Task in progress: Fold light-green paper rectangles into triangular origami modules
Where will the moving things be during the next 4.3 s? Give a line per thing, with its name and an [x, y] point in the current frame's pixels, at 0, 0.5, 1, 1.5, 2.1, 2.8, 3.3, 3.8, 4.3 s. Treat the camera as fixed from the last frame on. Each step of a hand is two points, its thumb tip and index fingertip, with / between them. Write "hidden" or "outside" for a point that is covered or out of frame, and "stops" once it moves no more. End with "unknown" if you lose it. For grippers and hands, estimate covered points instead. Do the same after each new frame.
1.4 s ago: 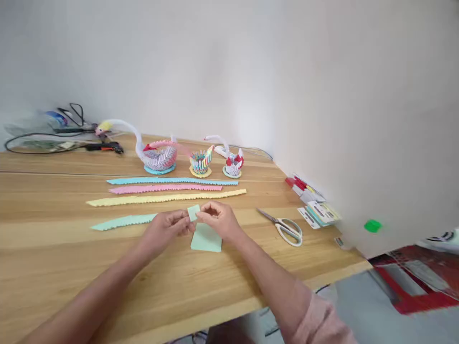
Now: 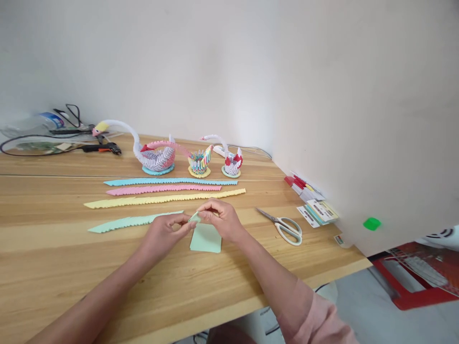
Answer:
small folded light-green paper: [195, 218] [195, 218] [195, 222] [196, 218] [199, 217] [195, 220] [198, 219] [198, 220] [190, 206]
left hand: [197, 223]/[197, 229] [195, 223]/[193, 231] [199, 225]/[198, 234] [195, 220]/[194, 224] [198, 223]/[196, 230] [200, 225]/[191, 238] [193, 220]/[187, 230] [195, 218]/[196, 222] [188, 209]/[188, 209]
right hand: [200, 214]/[198, 214] [201, 214]/[198, 214] [199, 215]/[199, 217] [200, 213]/[201, 216] [202, 211]/[202, 214] [197, 215]/[199, 218] [199, 212]/[198, 215] [201, 212]/[198, 210] [200, 214]/[191, 203]

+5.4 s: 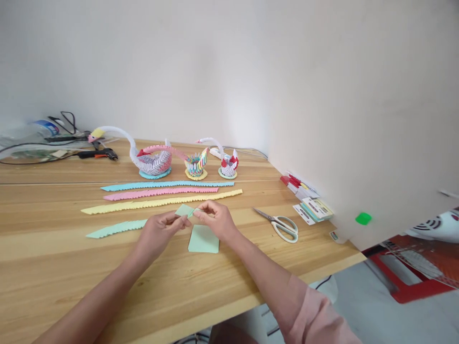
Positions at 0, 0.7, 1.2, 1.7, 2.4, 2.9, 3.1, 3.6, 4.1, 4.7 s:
small folded light-green paper: [185, 211] [185, 210] [193, 207] [195, 216] [192, 222] [187, 224] [188, 223] [188, 222] [190, 224] [197, 221]
right hand: [194, 212]/[198, 214] [195, 211]/[199, 212] [191, 219]/[191, 198] [196, 213]/[195, 211] [198, 215]/[195, 213] [199, 217]/[191, 221] [198, 217]/[191, 223] [202, 213]/[192, 206] [192, 219]/[195, 224] [198, 210]/[200, 215]

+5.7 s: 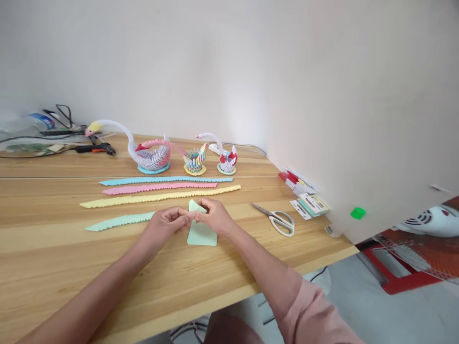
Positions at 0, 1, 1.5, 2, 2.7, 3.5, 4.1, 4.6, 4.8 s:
small folded light-green paper: [196, 207] [191, 206] [188, 211] [187, 212] [184, 213] [184, 218] [184, 210] [190, 213] [192, 214]
left hand: [192, 215]/[190, 222] [189, 211]/[189, 216] [188, 211]/[183, 221] [188, 211]/[185, 220] [185, 208]/[182, 218] [188, 214]/[183, 224] [188, 214]/[184, 224] [188, 216]/[182, 231] [190, 219]/[187, 229]
right hand: [188, 213]/[193, 212] [195, 208]/[196, 205] [197, 204]/[190, 197] [195, 206]/[194, 209] [197, 207]/[193, 207] [192, 214]/[189, 218] [190, 212]/[187, 202] [192, 208]/[193, 211] [192, 209]/[199, 218]

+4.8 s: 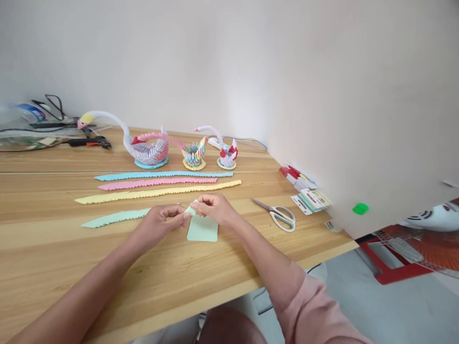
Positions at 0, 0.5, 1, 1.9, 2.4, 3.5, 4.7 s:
right hand: [192, 204]/[199, 213] [194, 202]/[202, 211] [194, 205]/[201, 212] [195, 202]/[202, 213] [194, 205]/[201, 216] [194, 204]/[201, 215] [191, 219]/[205, 218]

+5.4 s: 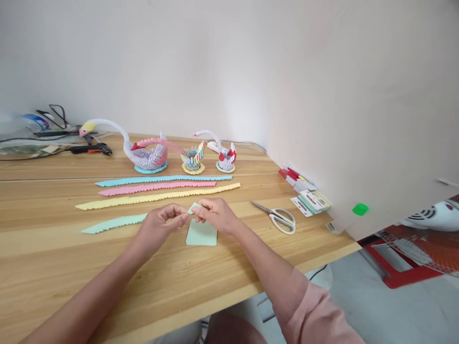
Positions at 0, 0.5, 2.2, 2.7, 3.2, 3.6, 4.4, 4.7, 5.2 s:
small folded light-green paper: [194, 208] [194, 211] [177, 203] [178, 203] [184, 202] stops
left hand: [189, 214]/[187, 219] [190, 216]/[186, 221] [180, 205]/[177, 217] [181, 206]/[178, 218] [183, 208]/[178, 221] [181, 206]/[179, 219] [186, 209]/[181, 222] [183, 207]/[183, 215] [182, 205]/[180, 205]

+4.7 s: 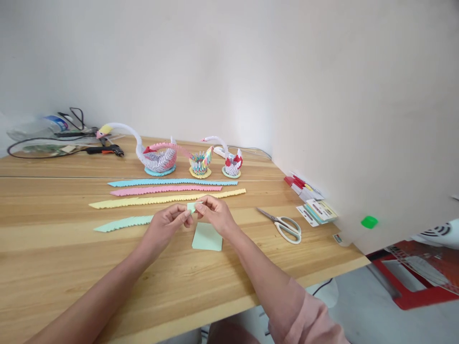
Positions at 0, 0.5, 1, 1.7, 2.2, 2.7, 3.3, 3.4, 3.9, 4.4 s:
left hand: [191, 211]/[191, 218] [190, 209]/[188, 209] [191, 208]/[189, 198] [193, 210]/[197, 208] [192, 212]/[196, 216] [191, 211]/[194, 213] [194, 214]/[193, 205] [194, 214]/[193, 205] [193, 210]/[194, 204] [189, 215]/[190, 202]

